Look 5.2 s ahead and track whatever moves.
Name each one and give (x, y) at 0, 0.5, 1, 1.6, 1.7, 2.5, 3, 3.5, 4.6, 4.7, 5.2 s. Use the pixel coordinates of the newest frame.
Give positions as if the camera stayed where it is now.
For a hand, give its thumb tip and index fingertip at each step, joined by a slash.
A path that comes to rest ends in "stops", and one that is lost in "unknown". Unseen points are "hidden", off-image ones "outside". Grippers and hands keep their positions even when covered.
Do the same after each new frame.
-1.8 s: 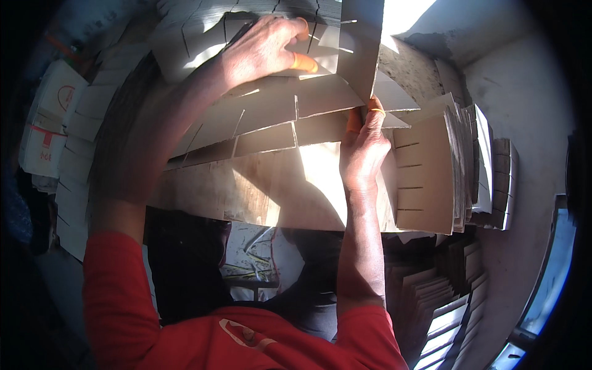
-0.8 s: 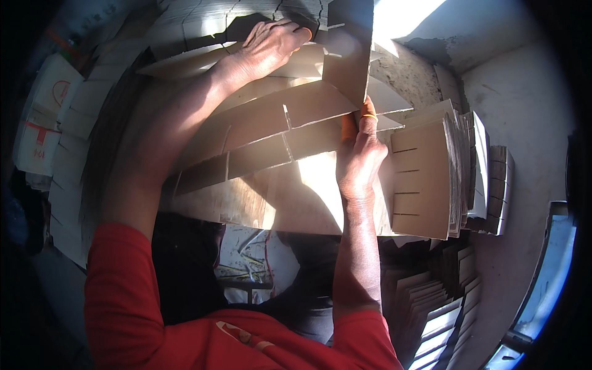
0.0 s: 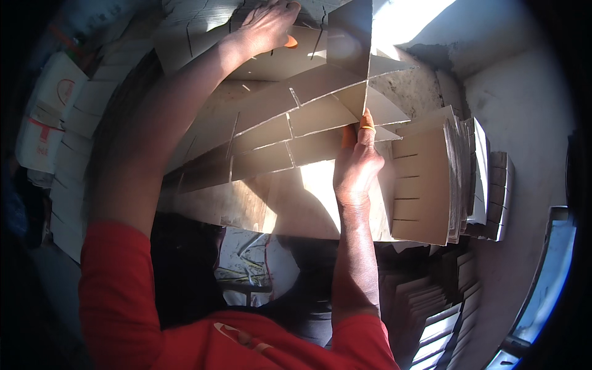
short slotted cardboard strip: (350, 57) (350, 61) (345, 62) (351, 73) (350, 75) (351, 119) (342, 139) (359, 159) (358, 177) (355, 173) hidden
long slotted cardboard strip: (278, 159) (280, 160) (277, 163) (278, 180) (278, 183) (280, 207) (265, 206) (266, 204) stops
long slotted cardboard strip: (278, 128) (281, 127) (277, 130) (279, 143) (278, 146) (276, 180) (266, 172) (266, 165) (258, 168) (259, 163) (252, 163)
long slotted cardboard strip: (278, 100) (282, 97) (277, 100) (280, 116) (279, 120) (281, 152) (266, 142) (265, 130) (240, 135) (241, 131) (232, 129)
long slotted cardboard strip: (250, 51) (257, 52) (260, 55) (261, 65) (260, 70) (257, 97) (258, 95) (258, 95) (231, 102) (231, 100) (219, 100)
short slotted cardboard strip: (421, 183) (421, 183) (421, 183) (421, 183) (421, 183) (421, 183) (421, 183) (421, 183) (490, 145) (435, 149) (359, 148)
left hand: (286, 36)/(286, 15) (284, 28)/(288, 25) (280, 32)/(291, 28) (285, 44)/(298, 38) (287, 52)/(299, 47) (285, 85)/(286, 82) (296, 92)/(285, 83) (216, 125)/(211, 115) (244, 200)/(235, 192) (243, 197)/(242, 184) (249, 200)/(244, 192)
right hand: (349, 131)/(365, 108) (351, 129)/(367, 104) (350, 132)/(363, 109) (357, 146)/(369, 120) (356, 149)/(367, 123) (362, 172)/(368, 155) (356, 173)/(358, 160) (426, 179)/(443, 163) (498, 200)/(498, 198) (488, 197)/(502, 180) (416, 174)/(441, 141)

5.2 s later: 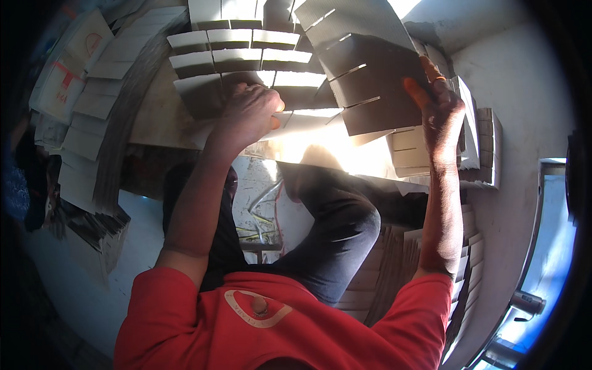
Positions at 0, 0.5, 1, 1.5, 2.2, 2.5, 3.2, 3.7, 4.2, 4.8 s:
long slotted cardboard strip: (291, 123) (288, 120) (288, 117) (289, 118) (294, 118) (294, 116) (301, 117) (295, 115) (281, 117) (274, 122)
long slotted cardboard strip: (278, 90) (273, 86) (275, 82) (275, 80) (274, 80) (276, 79) (297, 83) (285, 85) (269, 89) (250, 86)
long slotted cardboard strip: (264, 61) (262, 59) (262, 58) (263, 56) (267, 56) (269, 58) (284, 63) (281, 62) (261, 63) (240, 64)
long slotted cardboard strip: (254, 39) (252, 37) (252, 36) (255, 34) (259, 36) (262, 37) (276, 44) (276, 42) (252, 43) (227, 45)
short slotted cardboard strip: (365, 65) (354, 61) (341, 61) (328, 65) (340, 75) (340, 75) (329, 87) (325, 76) (326, 84) hidden
short slotted cardboard strip: (412, 150) (412, 150) (412, 150) (412, 150) (412, 150) (412, 150) (412, 150) (425, 125) (398, 67) (291, 61)
left hand: (274, 123)/(269, 116) (275, 118)/(274, 110) (276, 116)/(274, 111) (275, 116)/(271, 111) (276, 110)/(271, 108) (271, 109)/(264, 108) (305, 117)/(304, 88) (327, 128)/(335, 82) (247, 120)/(245, 107) (252, 118)/(251, 113)
right hand: (408, 84)/(422, 61) (395, 75)/(401, 49) (371, 82)/(370, 56) (357, 86)/(351, 67) (331, 130)/(347, 126) (331, 128)/(335, 125) (416, 139)/(421, 136) (435, 139)/(447, 135) (443, 87)/(455, 62) (355, 69)/(358, 31)

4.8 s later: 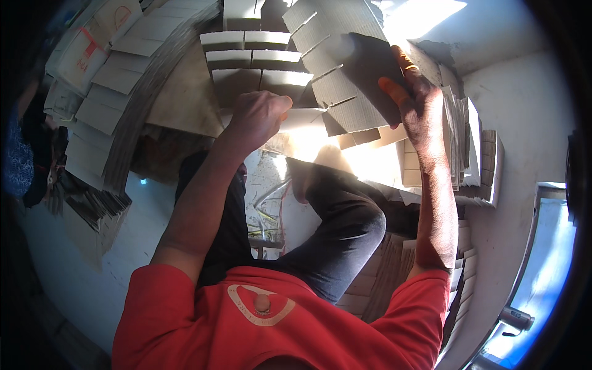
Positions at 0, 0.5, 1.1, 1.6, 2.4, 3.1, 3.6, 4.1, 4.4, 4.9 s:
short slotted cardboard strip: hidden hidden (385, 93) (392, 99) hidden hidden hidden (375, 72) (379, 80) hidden
long slotted cardboard strip: (301, 120) (302, 118) (319, 113) (322, 115) (306, 113) (275, 113) (270, 111) (272, 108) (283, 112) (294, 105)
long slotted cardboard strip: (282, 83) (283, 83) (308, 84) (313, 86) (287, 84) (245, 76) (244, 74) (246, 76) (295, 72) hidden
long slotted cardboard strip: (276, 60) (274, 60) (301, 60) (309, 61) (277, 57) (232, 53) (232, 54) (232, 54) (291, 54) hidden
long slotted cardboard strip: (266, 40) (266, 40) (296, 40) (304, 41) (270, 37) (224, 35) (222, 34) (220, 35) (285, 38) hidden
short slotted cardboard strip: hidden hidden (353, 90) (357, 93) hidden hidden hidden (348, 70) (350, 76) hidden
short slotted cardboard strip: (344, 67) (329, 62) (310, 88) (312, 88) hidden hidden hidden (316, 79) (314, 73) hidden
short slotted cardboard strip: (414, 157) (414, 157) (414, 157) (432, 140) (316, 34) (204, 50) (205, 49) (209, 60) (243, 70) hidden
left hand: (280, 114)/(280, 109) (280, 109)/(280, 109) (282, 115)/(283, 97) (275, 110)/(270, 87) (248, 109)/(248, 100) (252, 105)/(252, 100) (255, 103)/(254, 100) (256, 103)/(252, 101) (256, 102)/(254, 99) (262, 90)/(273, 55)
right hand: (386, 82)/(393, 48) (352, 80)/(346, 59) (409, 109)/(413, 102) (440, 149)/(452, 150) (422, 54)/(427, 28) (319, 32)/(318, 3) (303, 33)/(300, 14) (285, 66)/(285, 58) (277, 85)/(276, 83) (318, 63)/(336, 58)

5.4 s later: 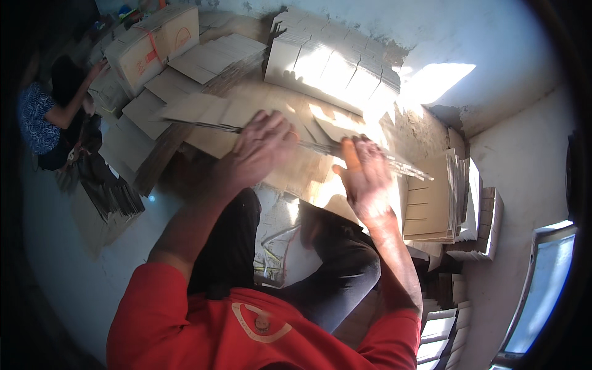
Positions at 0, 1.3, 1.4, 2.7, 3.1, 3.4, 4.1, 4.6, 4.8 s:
short slotted cardboard strip: (427, 196) (432, 194) (432, 192) (417, 108) (408, 108) (402, 110) (407, 111) (405, 105) (405, 105)
long slotted cardboard strip: (326, 76) (326, 76) (326, 76) (323, 89) (330, 99) (332, 106) (353, 130) (351, 135) (352, 135)
long slotted cardboard strip: hidden hidden hidden hidden (344, 77) (344, 77) (344, 77) (331, 79) (332, 84)
left hand: (277, 142)/(285, 133) (268, 107)/(268, 94) (277, 108)/(278, 95) (348, 88)/(352, 88) (357, 110)/(358, 111) (363, 121)/(364, 121) (376, 128)/(373, 115) (352, 72)/(357, 71) (353, 82)/(358, 81)
right hand: (339, 166)/(348, 147) (448, 207)/(454, 216) (448, 206)/(453, 216) (417, 139)/(428, 130) (408, 138)/(420, 128) (399, 138)/(412, 129) (395, 144)/(406, 134) (394, 143)/(416, 126) (394, 142)/(418, 126)

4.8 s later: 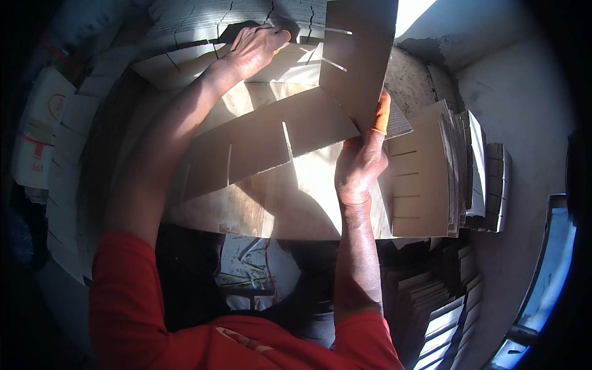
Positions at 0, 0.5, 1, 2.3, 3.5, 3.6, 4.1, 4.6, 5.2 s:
short slotted cardboard strip: (356, 60) (346, 60) (352, 51) (344, 50) (334, 57) (338, 58) (339, 61) (332, 62) (337, 64)
long slotted cardboard strip: (276, 139) (270, 141) (277, 145) (277, 163) (271, 155) stops
long slotted cardboard strip: (231, 63) (250, 78) (276, 110) (271, 126) stops
long slotted cardboard strip: hidden (230, 50) (230, 50) (232, 56) (240, 64) (246, 64) (251, 74) (253, 76) (269, 86)
left hand: (268, 44)/(274, 41) (284, 66)/(296, 61) (304, 53)/(293, 26) (260, 37)/(265, 32) (282, 50)/(289, 46) (286, 55)/(292, 50) (287, 59)/(298, 57) (292, 64)/(305, 57) (302, 54)/(289, 30)
right hand: (350, 127)/(386, 97) (347, 129)/(372, 96) (347, 132)/(377, 100) (350, 136)/(375, 102) (343, 135)/(364, 98) (344, 136)/(364, 100) (345, 141)/(364, 105) (344, 145)/(363, 107) (341, 146)/(361, 111)

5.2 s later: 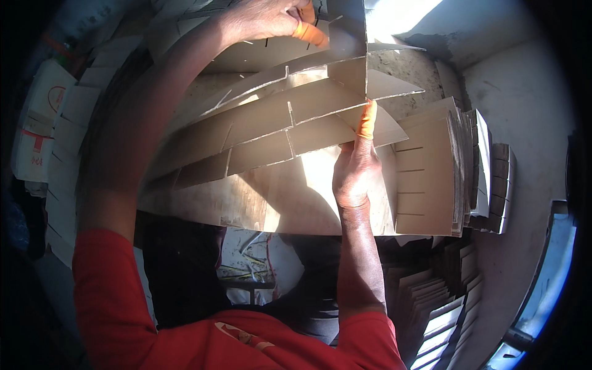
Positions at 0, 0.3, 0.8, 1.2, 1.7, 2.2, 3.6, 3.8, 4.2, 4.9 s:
short slotted cardboard strip: (348, 55) (340, 45) (338, 49) (336, 50) (345, 56) (351, 114) (356, 137) (353, 151) (366, 147) (362, 162)
long slotted cardboard strip: (279, 148) (275, 151) (274, 155) (275, 157) (277, 166) (282, 201) (269, 220) (255, 217) (267, 203) (263, 193)
long slotted cardboard strip: (279, 116) (273, 117) (272, 120) (272, 124) (276, 130) (281, 166) (264, 178) (254, 179) (269, 169) (262, 174)
long slotted cardboard strip: (278, 76) (273, 81) (271, 82) (271, 88) (275, 95) (280, 134) (266, 133) (245, 131) (263, 127) (259, 131)
long slotted cardboard strip: (240, 48) (241, 45) (233, 47) (249, 49) (254, 54) (253, 90) (255, 86) (239, 81) (264, 74) (248, 95)
left hand: (312, 45)/(299, 20) (280, 27)/(285, 7) (273, 24)/(278, 23) (280, 25)/(290, 21) (292, 32)/(298, 26) (303, 64)/(290, 74) (217, 146)/(212, 111) (184, 113)/(180, 75) (181, 85)/(195, 70) (224, 166)/(219, 148)
right hand: (349, 140)/(371, 104) (347, 143)/(367, 103) (349, 142)/(367, 105) (344, 145)/(363, 105) (351, 154)/(364, 119) (362, 182)/(370, 162) (374, 191)/(374, 161) (382, 202)/(399, 170) (289, 212)/(285, 203) (435, 197)/(454, 187)

